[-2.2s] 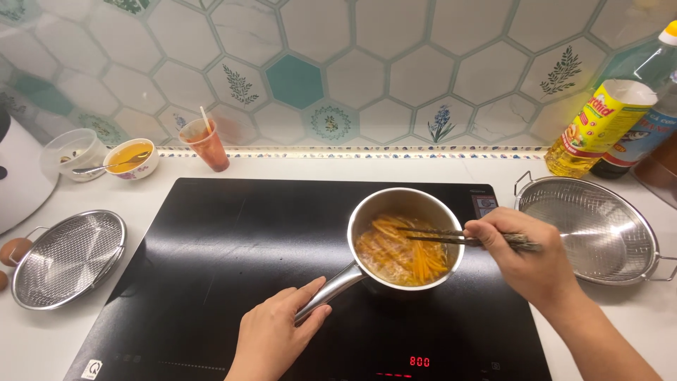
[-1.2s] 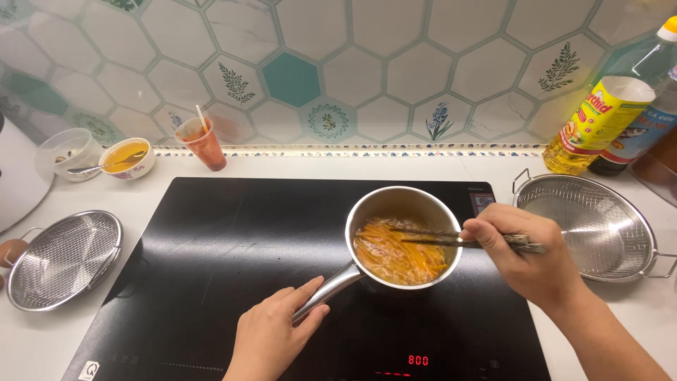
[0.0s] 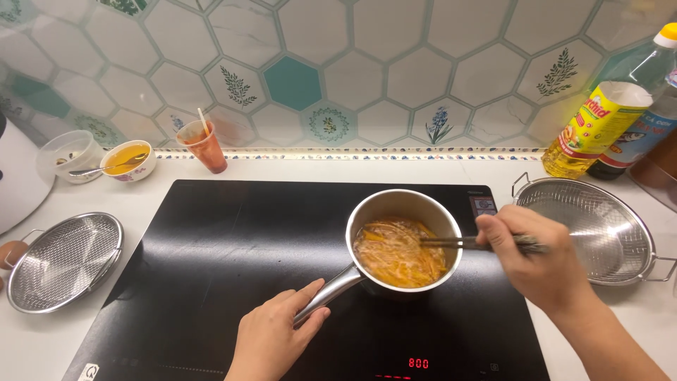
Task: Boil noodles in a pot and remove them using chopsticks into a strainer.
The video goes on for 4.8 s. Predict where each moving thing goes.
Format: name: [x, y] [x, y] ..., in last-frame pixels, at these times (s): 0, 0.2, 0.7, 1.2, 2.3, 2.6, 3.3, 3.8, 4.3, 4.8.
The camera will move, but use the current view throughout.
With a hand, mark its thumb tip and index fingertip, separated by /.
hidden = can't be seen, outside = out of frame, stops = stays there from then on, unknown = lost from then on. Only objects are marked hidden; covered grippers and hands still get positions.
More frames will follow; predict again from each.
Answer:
pair of dark chopsticks: [476, 243] [464, 253] [454, 257] [457, 255] [473, 248] [477, 243] [470, 239] [459, 252] [467, 246] [446, 269]
right hand: [485, 222]/[486, 238] [473, 232]/[471, 240] [459, 246]/[462, 254] [468, 240]/[466, 251] [482, 234]/[480, 243] [487, 228]/[485, 237] [471, 236]/[475, 233] [466, 247]/[465, 249] [469, 245]/[474, 243] [453, 267]/[455, 269]

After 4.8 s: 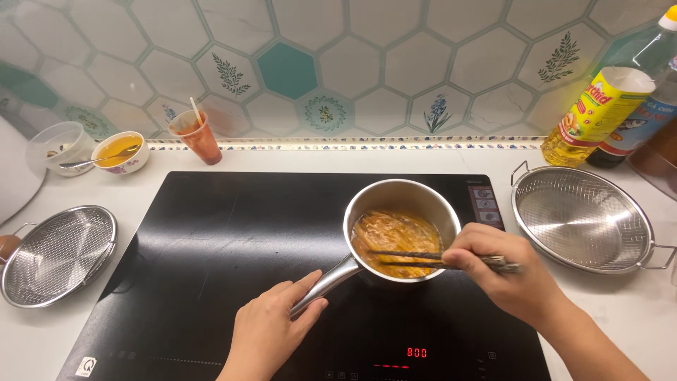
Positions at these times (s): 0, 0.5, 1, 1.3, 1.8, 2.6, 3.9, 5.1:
pair of dark chopsticks: [444, 260] [450, 258] [449, 250] [453, 252] [469, 241] [456, 247] [467, 238] [457, 255]
right hand: [452, 258]/[453, 260] [454, 258]/[457, 258] [453, 251]/[453, 248] [467, 243]/[464, 253] [479, 230]/[479, 238] [462, 242]/[463, 242] [475, 229]/[474, 234] [458, 241]/[458, 253]

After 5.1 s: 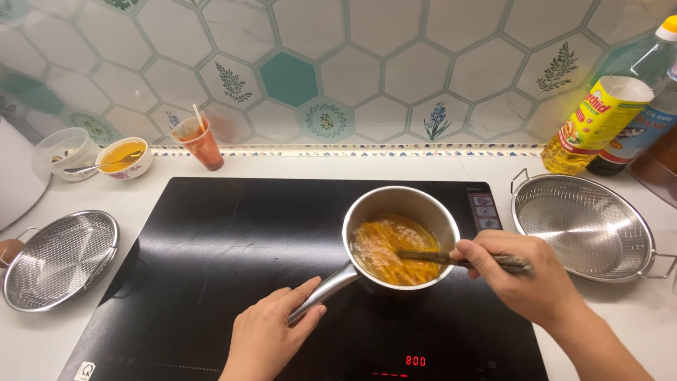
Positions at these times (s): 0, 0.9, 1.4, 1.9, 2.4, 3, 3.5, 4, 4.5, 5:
pair of dark chopsticks: [457, 260] [448, 269] [445, 264] [456, 254] [448, 254] [448, 257] [450, 250] [462, 233] [448, 251] [476, 228]
right hand: [458, 246]/[458, 258] [455, 269]/[450, 262] [454, 267]/[450, 256] [467, 253]/[461, 248] [459, 249]/[452, 249] [464, 251]/[454, 249] [462, 246]/[454, 244] [466, 235]/[463, 227] [461, 250]/[454, 244] [497, 216]/[482, 220]

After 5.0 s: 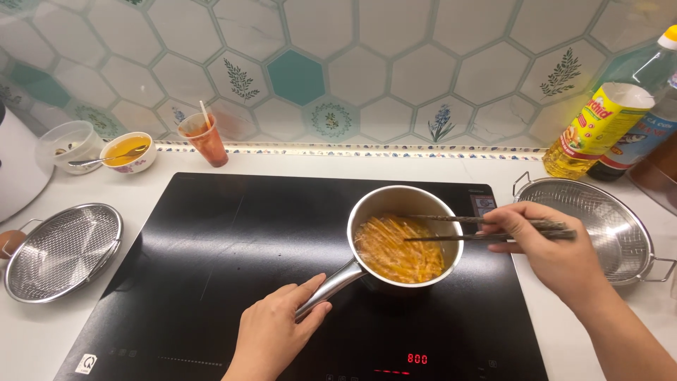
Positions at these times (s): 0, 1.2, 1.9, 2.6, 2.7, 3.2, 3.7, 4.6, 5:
pair of dark chopsticks: [482, 229] [470, 241] [479, 239] [465, 258] [466, 257] [467, 257] [480, 248] [471, 258] [454, 251]
right hand: [504, 216]/[489, 220] [516, 199]/[483, 231] [511, 220]/[487, 230] [471, 250]/[468, 251] [479, 245]/[472, 248] [480, 239]/[469, 248] [495, 232]/[483, 239] [483, 241]/[477, 251] [465, 244]/[457, 247]

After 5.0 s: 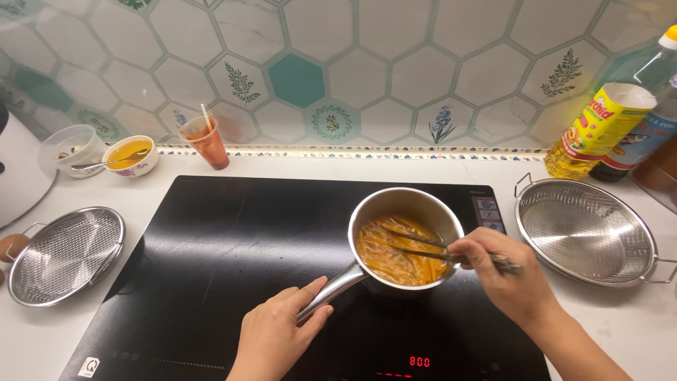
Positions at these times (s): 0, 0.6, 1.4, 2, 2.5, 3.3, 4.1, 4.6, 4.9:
pair of dark chopsticks: [453, 253] [456, 254] [465, 254] [466, 261] [463, 259] [448, 268] [452, 260] [455, 261] [473, 250]
right hand: [463, 246]/[456, 249] [475, 243]/[463, 251] [479, 241]/[470, 249] [481, 245]/[471, 256] [470, 247]/[468, 253] [456, 255]/[450, 265] [465, 245]/[454, 251] [468, 249]/[462, 255] [486, 236]/[480, 244]

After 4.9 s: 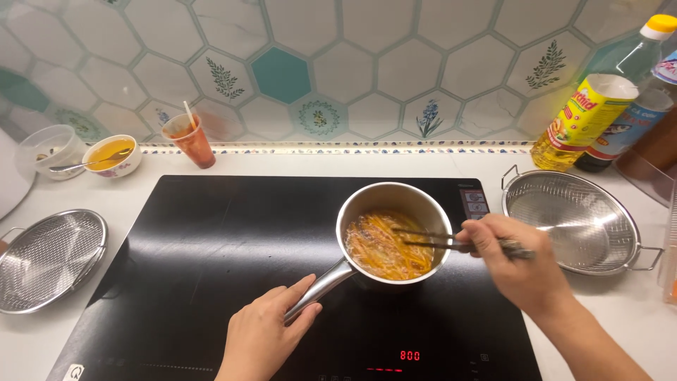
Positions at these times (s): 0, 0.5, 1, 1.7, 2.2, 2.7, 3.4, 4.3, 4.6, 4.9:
pair of dark chopsticks: [459, 242] [442, 258] [444, 253] [454, 243] [436, 262] [444, 254] [462, 240] [461, 240] [452, 246] [442, 251]
right hand: [471, 228]/[466, 236] [448, 246]/[445, 252] [451, 244]/[448, 246] [462, 234]/[460, 241] [443, 253]/[441, 257] [450, 245]/[448, 249] [476, 226]/[468, 233] [470, 227]/[465, 237] [464, 234]/[457, 243] [450, 239]/[446, 247]

